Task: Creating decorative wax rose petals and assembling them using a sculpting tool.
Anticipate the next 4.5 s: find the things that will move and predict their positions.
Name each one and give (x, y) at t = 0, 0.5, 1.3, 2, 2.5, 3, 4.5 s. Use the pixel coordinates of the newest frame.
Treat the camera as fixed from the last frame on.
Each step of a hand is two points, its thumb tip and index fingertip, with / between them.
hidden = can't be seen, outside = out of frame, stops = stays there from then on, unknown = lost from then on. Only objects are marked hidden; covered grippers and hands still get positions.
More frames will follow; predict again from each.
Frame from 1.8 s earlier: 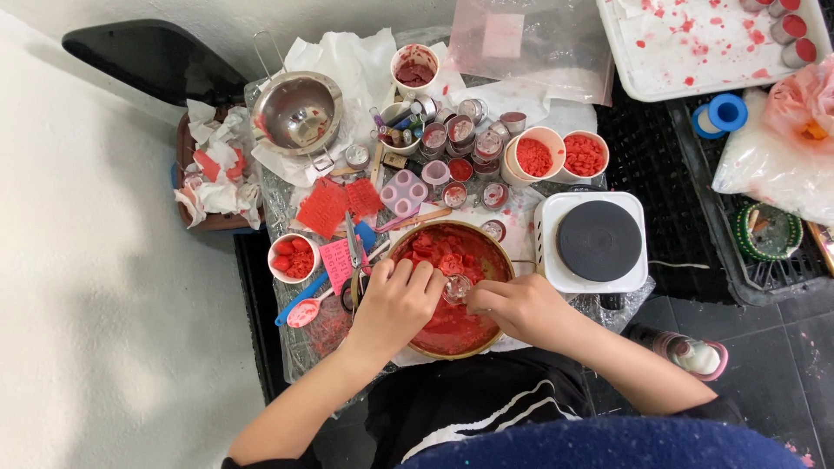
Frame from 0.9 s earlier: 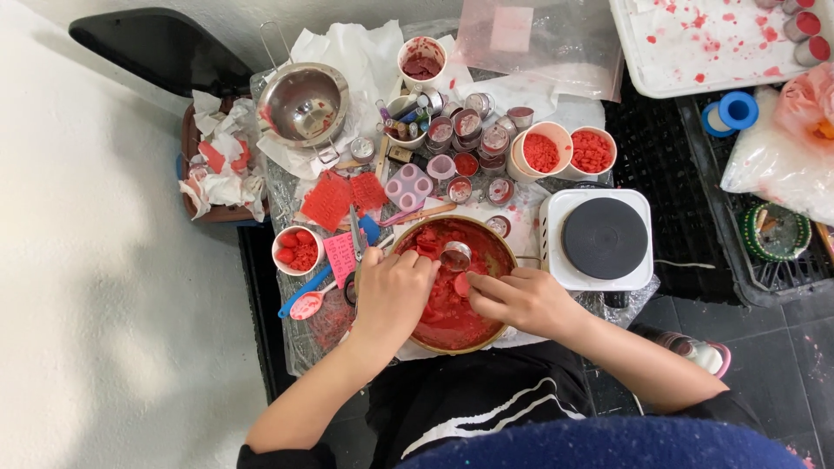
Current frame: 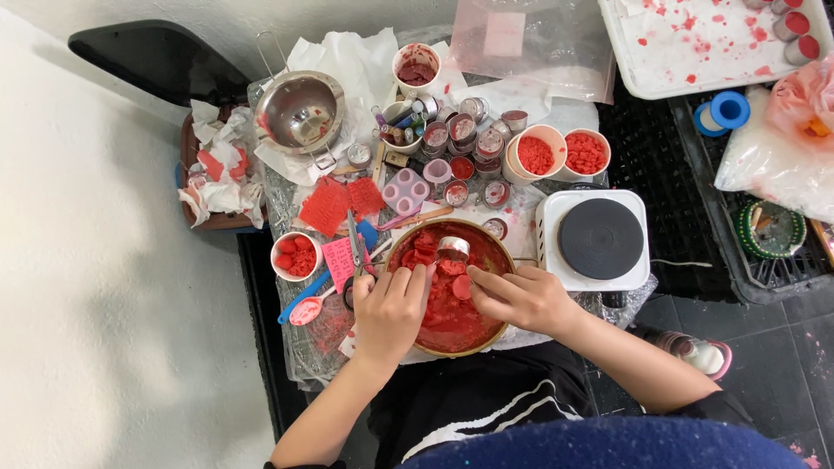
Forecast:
small aluminium tealight tin: (452, 249) (456, 238) (454, 245) (456, 251) (455, 267) (450, 266) (447, 270)
metal tweezers: (467, 268) (470, 259) (468, 263) (489, 271) (475, 282) (469, 281) (467, 285)
thin metal sculpting tool: (434, 264) (437, 264) (443, 263) (422, 269) (393, 297) (379, 313) (373, 323)
left hand: (430, 267)/(418, 271) (434, 269)/(423, 277) (438, 266)/(426, 273) (408, 277)/(398, 281) (376, 303)/(371, 300) (367, 321)/(363, 311) (369, 330)/(370, 326)
right hand: (489, 291)/(479, 287) (490, 282)/(480, 278) (487, 287)/(482, 285) (493, 272)/(494, 272) (483, 289)/(485, 289) (479, 285)/(480, 285) (476, 289)/(477, 288)

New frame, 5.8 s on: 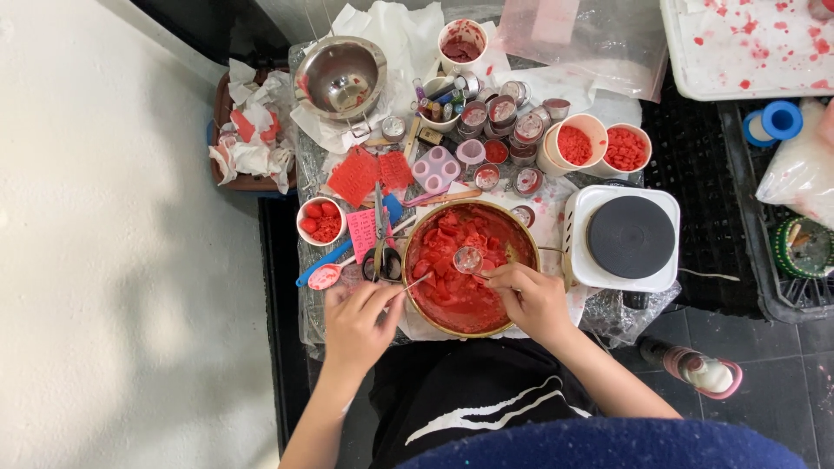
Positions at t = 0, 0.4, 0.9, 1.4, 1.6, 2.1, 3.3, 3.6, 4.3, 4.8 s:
metal tweezers: (486, 278) (486, 278) (481, 282) (479, 279) (479, 279) (483, 275) (480, 273) (481, 275) (480, 275) (517, 278)
thin metal sculpting tool: (417, 281) (458, 273) hidden hidden hidden (441, 260) (446, 259) (455, 258) (443, 251) (440, 255)
left hand: (405, 293)/(400, 290) (453, 278)/(447, 280) (454, 258)/(450, 262) (444, 261)/(434, 264) (440, 264)/(431, 268) (435, 268)/(425, 275) (445, 265)/(437, 273) (451, 267)/(444, 272) (436, 262)/(432, 262) (433, 267)/(428, 265)
right hand: (496, 284)/(496, 282) (498, 282)/(500, 280) (499, 296)/(493, 291) (498, 298)/(489, 291) (498, 299)/(489, 288) (505, 295)/(495, 287) (498, 299)/(489, 289) (499, 301)/(488, 289) (498, 299)/(489, 290) (526, 280)/(531, 278)

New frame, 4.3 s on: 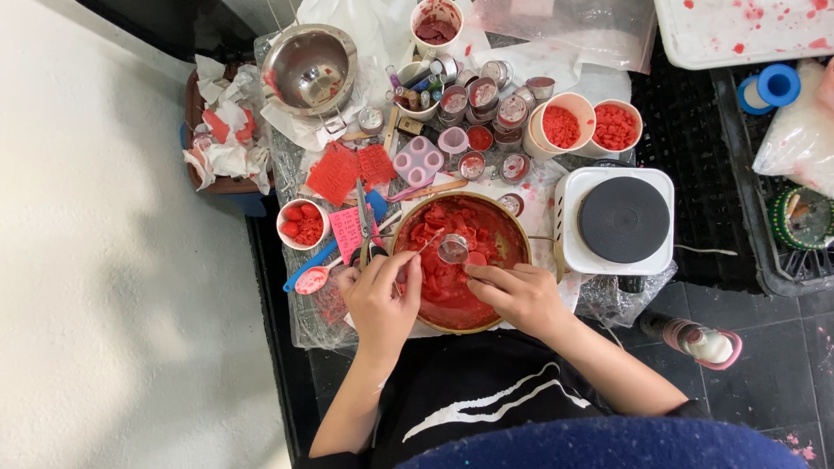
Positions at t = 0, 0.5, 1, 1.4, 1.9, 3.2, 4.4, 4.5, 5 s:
small aluminium tealight tin: (452, 249) (470, 249) (472, 258) (480, 254) (487, 226) (465, 161) stops
metal tweezers: (468, 267) (506, 268) (507, 264) (516, 253) (531, 247) (501, 232) (503, 229) (503, 229) (497, 248)
thin metal sculpting tool: (426, 246) (424, 249) (424, 248) (421, 248) (421, 245) (436, 242) (451, 257) (449, 258) (423, 263)
left hand: (419, 258)/(415, 258) (417, 262)/(413, 261) (416, 265)/(411, 262) (413, 264)/(409, 263) (412, 262)/(409, 260) (427, 258)/(423, 255) (442, 274)/(440, 283) (441, 275)/(438, 284) (416, 278)/(412, 288)
right hand: (487, 291)/(477, 282) (515, 269)/(519, 267) (523, 261)/(531, 259) (527, 248)/(527, 248) (524, 243)/(528, 243) (465, 248)/(488, 240) (469, 247)/(496, 244) (469, 245)/(495, 243) (474, 252)/(498, 252)

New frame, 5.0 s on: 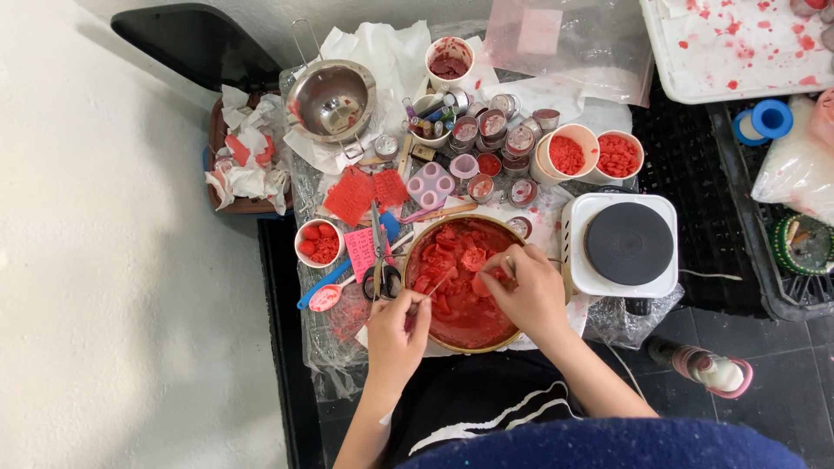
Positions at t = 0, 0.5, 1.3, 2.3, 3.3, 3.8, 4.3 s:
gold pot of red wax: (470, 283) (470, 283) (470, 283) (470, 283) (461, 277) (482, 273) (486, 269)
metal tweezers: (508, 271) (516, 269) (539, 280) hidden (582, 263) (616, 256) (623, 257)
thin metal sculpting tool: (437, 285) (428, 281) (376, 266) (367, 265) (327, 257) hidden hidden
left hand: (429, 300)/(426, 309) (415, 295)/(411, 291) (385, 284)/(373, 287) (379, 273)/(376, 282) (360, 270)/(357, 284) (363, 279)/(385, 277) (409, 291)/(413, 272)
right hand: (485, 275)/(509, 275) (489, 261)/(514, 270) (507, 276)/(539, 286) (515, 289)/(517, 279) (544, 265)/(574, 266) (583, 248)/(601, 258) (593, 247)/(603, 257)

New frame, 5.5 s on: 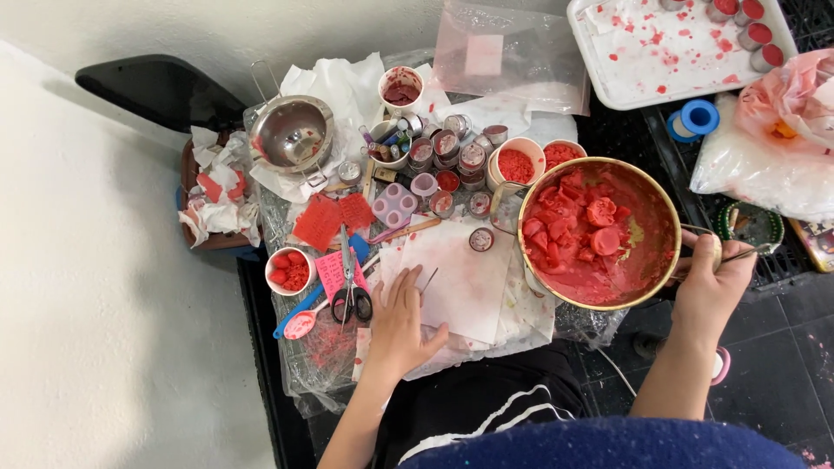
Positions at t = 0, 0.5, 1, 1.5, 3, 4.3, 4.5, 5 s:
metal tweezers: (740, 255) (730, 267) (632, 253) (442, 295) (611, 238) hidden hidden hidden
left hand: (447, 324)/(417, 284) (391, 255)/(385, 249) (396, 255)/(386, 257) (393, 255)/(381, 246) (385, 248)/(367, 245) (421, 216)/(416, 208) (423, 215)/(414, 206) (409, 213)/(414, 203)
right hand: (709, 236)/(719, 250) (711, 240)/(733, 268) (600, 235)/(626, 258) (426, 297)/(429, 286) (581, 216)/(593, 245) (433, 266)/(439, 264) (437, 243)/(436, 234) (433, 233)/(439, 227)

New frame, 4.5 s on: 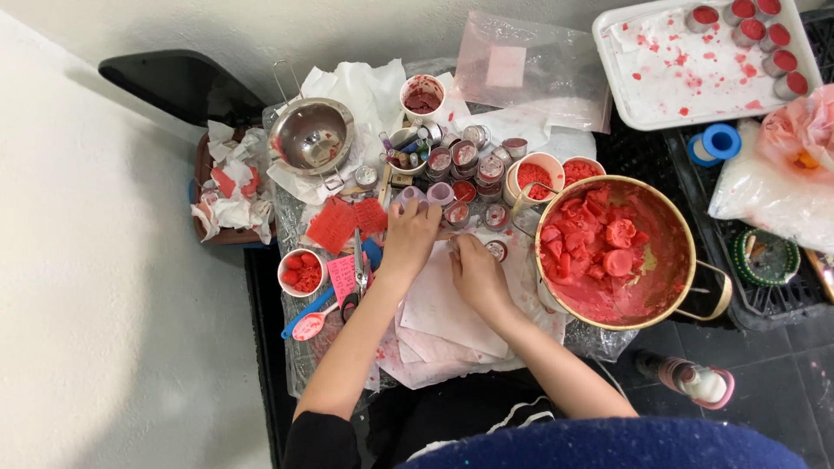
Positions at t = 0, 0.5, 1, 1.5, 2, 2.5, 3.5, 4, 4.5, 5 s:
wax-stained tealight tin: (495, 250) (494, 246) (508, 239) stops
right hand: (455, 254)/(456, 245) (452, 244)/(459, 239) (440, 229)/(457, 224) (440, 228)/(456, 228) (439, 230)/(454, 229) (439, 231)/(460, 234) (448, 234)/(459, 229) stops

